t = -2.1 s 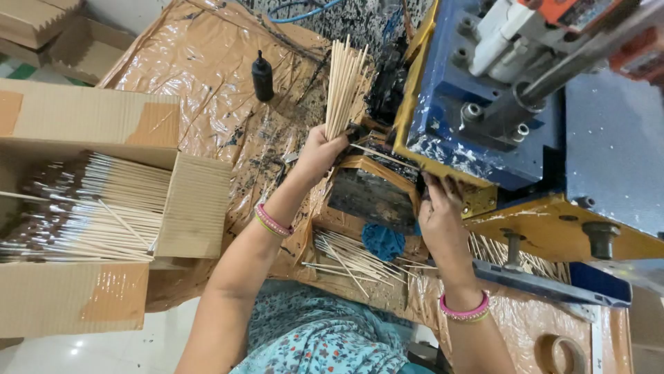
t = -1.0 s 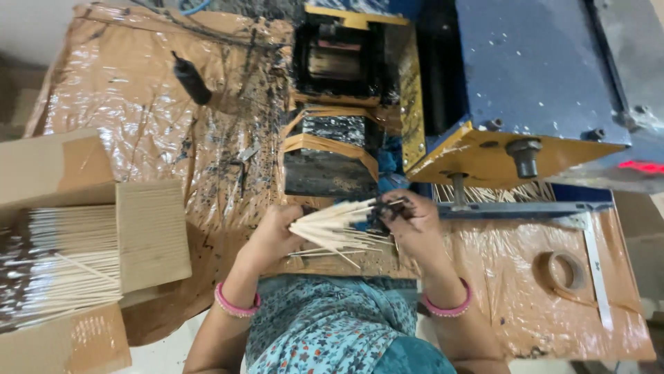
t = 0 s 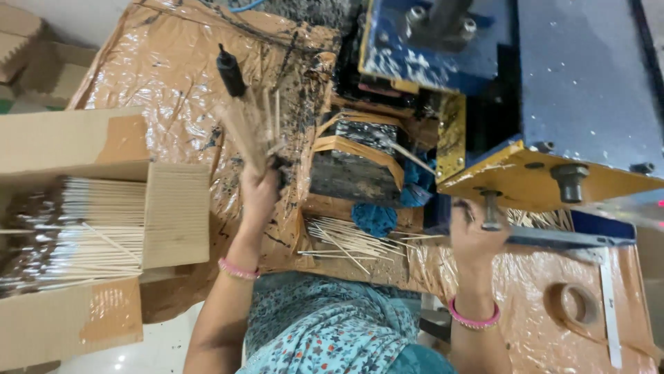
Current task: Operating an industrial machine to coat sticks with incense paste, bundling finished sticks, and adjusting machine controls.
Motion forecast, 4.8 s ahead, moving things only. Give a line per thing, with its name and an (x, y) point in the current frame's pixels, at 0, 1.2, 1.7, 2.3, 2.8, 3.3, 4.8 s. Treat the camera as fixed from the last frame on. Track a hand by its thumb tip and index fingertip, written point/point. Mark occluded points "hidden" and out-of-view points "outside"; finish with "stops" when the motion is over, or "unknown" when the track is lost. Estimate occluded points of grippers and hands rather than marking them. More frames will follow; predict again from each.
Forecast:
bundle of wooden sticks: (249, 133) (301, 70) (239, 185) (282, 72) (304, 78) (246, 221) (250, 197)
wooden stick: hidden hidden hidden (347, 129) (365, 126) hidden hidden
left hand: (277, 167)/(282, 158) (317, 109)/(316, 123) (265, 198)/(273, 193) (297, 121)/(302, 118) (321, 116)/(323, 125) (263, 218)/(264, 216) (276, 206)/(282, 200)
right hand: (459, 204)/(459, 194) (413, 153)/(409, 144) (494, 221)/(505, 211) (401, 153)/(387, 140) (414, 145)/(409, 133) (457, 213)/(470, 197) (483, 221)/(494, 208)

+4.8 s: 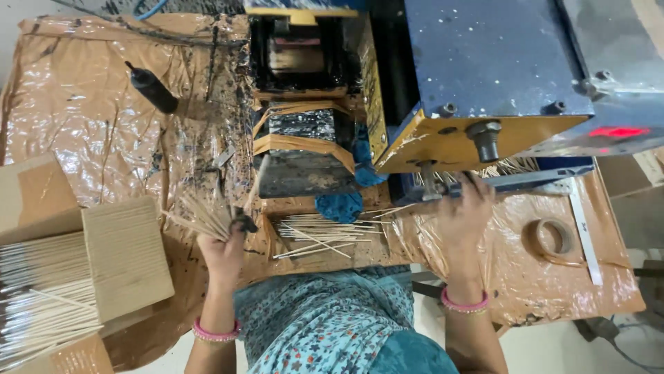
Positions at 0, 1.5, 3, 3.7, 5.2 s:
bundle of wooden sticks: (205, 219) (197, 233) (172, 186) (215, 79) (215, 100)
left hand: (237, 221)/(241, 214) (225, 239)/(224, 234) (207, 197)/(214, 192) (241, 130)/(247, 124) (239, 143)/(248, 137)
right hand: (445, 189)/(453, 174) (458, 183)/(464, 173) (451, 175)/(453, 173) (354, 141)/(336, 129) (346, 144)/(337, 135)

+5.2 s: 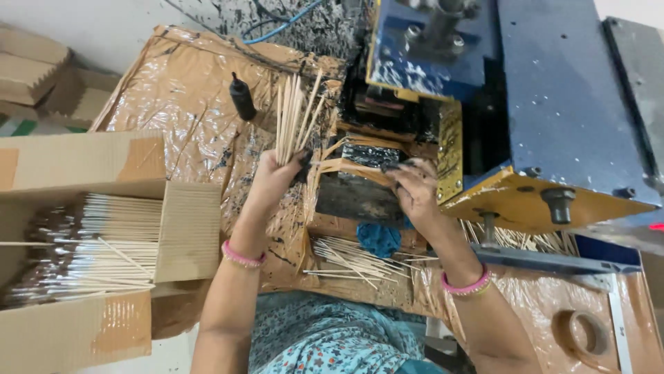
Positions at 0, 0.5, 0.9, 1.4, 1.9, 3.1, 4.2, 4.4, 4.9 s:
bundle of wooden sticks: (293, 119) (296, 104) (244, 176) (326, 193) (304, 98) (291, 109) (278, 233) (371, 247) (304, 95)
wooden stick: (351, 166) (338, 151) hidden hidden hidden hidden hidden hidden hidden
wooden stick: hidden hidden hidden (367, 213) (342, 145) hidden hidden hidden hidden
left hand: (302, 160)/(311, 157) (318, 138)/(321, 146) (267, 192)/(273, 192) (313, 218)/(315, 221) (323, 136)/(328, 142) (305, 151)/(307, 158) (291, 242)/(297, 241) (344, 251)/(342, 248) (321, 133)/(317, 144)
right hand: (398, 182)/(392, 172) (408, 178)/(409, 172) (481, 224)/(478, 231) (410, 219)/(410, 209) (414, 182)/(414, 171) (403, 181)/(387, 167) (467, 241)/(477, 234) (408, 243)/(407, 229) (412, 175)/(401, 154)

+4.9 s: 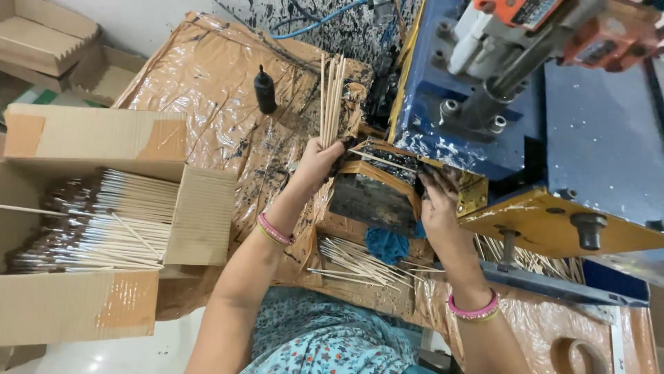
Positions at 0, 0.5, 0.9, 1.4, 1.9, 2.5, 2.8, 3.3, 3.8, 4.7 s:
bundle of wooden sticks: (331, 104) (306, 121) (317, 234) (327, 106) (336, 138) (354, 266) (334, 141) (330, 103) (269, 186) (338, 108)
wooden stick: hidden hidden (360, 225) (376, 163) (384, 167) hidden hidden hidden hidden hidden
wooden stick: hidden hidden hidden hidden hidden hidden (372, 188) (358, 153) hidden hidden
left hand: (342, 143)/(337, 153) (321, 161)/(326, 159) (318, 244)/(312, 249) (333, 150)/(333, 159) (337, 170)/(340, 177) (326, 255)/(321, 253) (329, 174)/(329, 185) (342, 141)/(346, 148) (281, 206)/(286, 208) (340, 141)/(343, 150)
right hand: (428, 196)/(418, 175) (440, 209)/(434, 194) (451, 274)/(458, 256) (420, 193)/(409, 177) (434, 197)/(426, 183) (408, 268)/(411, 249) (422, 210)/(416, 196) (423, 192)/(423, 177) (506, 278)/(517, 263) (425, 198)/(416, 174)

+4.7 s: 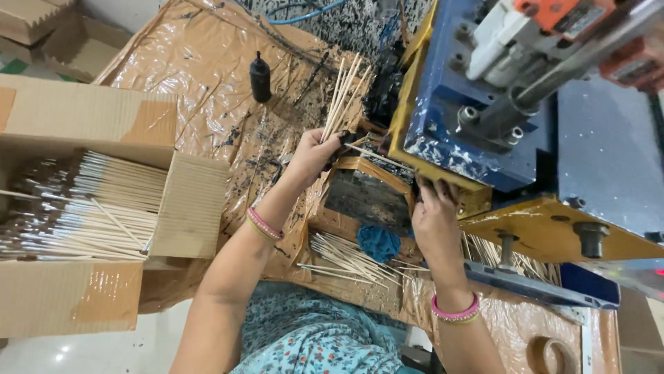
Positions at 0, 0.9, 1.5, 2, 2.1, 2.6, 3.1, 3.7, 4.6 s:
bundle of wooden sticks: (341, 101) (359, 253) (340, 99) (300, 118) (271, 146) (361, 221) (335, 101) (268, 199) (336, 98)
wooden stick: hidden hidden (386, 162) (394, 178) (432, 187) hidden hidden hidden hidden
wooden stick: hidden hidden hidden hidden hidden (387, 236) (373, 155) hidden hidden
left hand: (342, 135)/(344, 145) (327, 257)/(324, 257) (346, 140)/(349, 149) (313, 151)/(320, 154) (285, 180)/(286, 186) (336, 239)/(322, 245) (344, 140)/(343, 149) (271, 223)/(280, 216) (346, 135)/(344, 145)
right hand: (426, 199)/(420, 174) (396, 266)/(399, 246) (430, 198)/(423, 175) (440, 215)/(437, 201) (475, 243)/(481, 235) (409, 244)/(409, 234) (431, 201)/(423, 179) (501, 258)/(506, 250) (428, 196)/(420, 175)

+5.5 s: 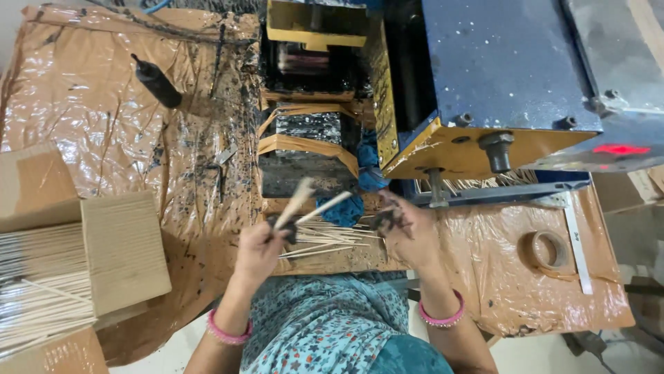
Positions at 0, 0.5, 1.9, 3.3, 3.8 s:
bundle of wooden sticks: (295, 204) (218, 75) (223, 103) hidden hidden
wooden stick: (323, 208) (287, 118) hidden hidden hidden
wooden stick: hidden hidden hidden (318, 181) (300, 123)
left hand: (284, 230)/(286, 238) (239, 115)/(247, 127) (230, 149)/(239, 157) (266, 187)/(264, 197) (257, 119)/(260, 125)
right hand: (384, 225)/(383, 199) (350, 131)/(331, 118) (349, 172)/(340, 160) (371, 184)/(368, 174) (359, 151)/(344, 126)

